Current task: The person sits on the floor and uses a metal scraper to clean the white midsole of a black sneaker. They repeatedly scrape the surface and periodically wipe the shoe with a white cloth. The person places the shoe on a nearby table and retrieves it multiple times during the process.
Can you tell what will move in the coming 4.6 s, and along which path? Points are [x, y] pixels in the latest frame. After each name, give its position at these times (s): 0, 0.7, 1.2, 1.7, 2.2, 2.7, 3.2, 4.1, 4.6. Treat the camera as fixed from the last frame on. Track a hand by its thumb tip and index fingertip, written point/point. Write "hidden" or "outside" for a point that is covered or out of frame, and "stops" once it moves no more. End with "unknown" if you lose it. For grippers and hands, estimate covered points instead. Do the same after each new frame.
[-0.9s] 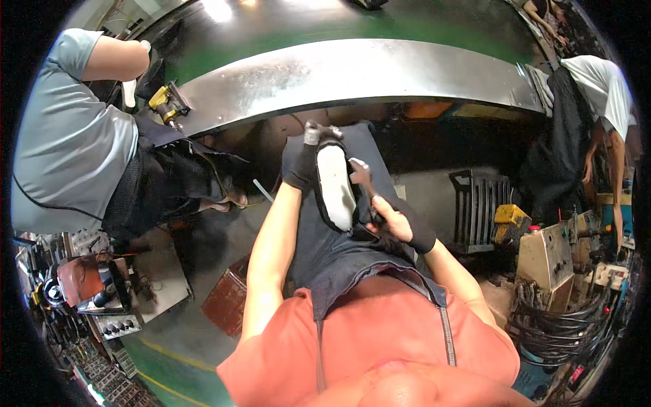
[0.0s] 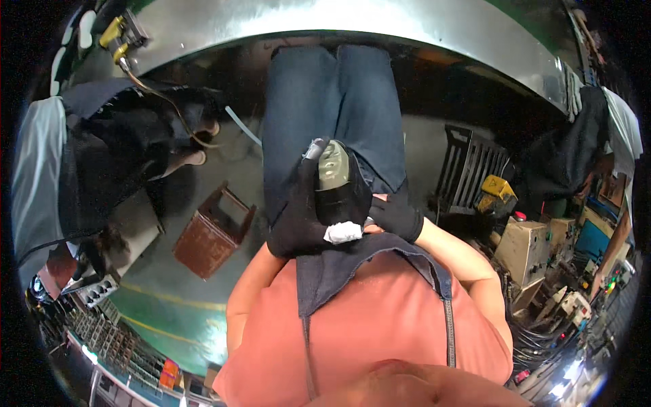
black shoe with white bottom: [341, 185] [332, 117] [342, 118] [347, 114] [341, 118] [349, 103] [303, 139] [360, 102] [348, 98]
metal lasting pliers: hidden [365, 103] [379, 100] [382, 103] [371, 161] [366, 151] [409, 148] [380, 120] [349, 195]
left hand: [358, 232]/[322, 146] [305, 75]/[329, 73] [340, 121]/[321, 99] [339, 86]/[321, 73] [304, 148]/[325, 148] [348, 146]/[331, 126] [278, 135]/[270, 96] [349, 120]/[327, 96] [341, 105]/[327, 79]
right hand: [362, 227]/[359, 208] [377, 116]/[367, 134] [377, 98]/[388, 116] [387, 105]/[406, 119] [372, 155]/[376, 177] [357, 153]/[364, 150] [411, 157]/[410, 161] [387, 128]/[396, 118] [359, 196]/[360, 174]

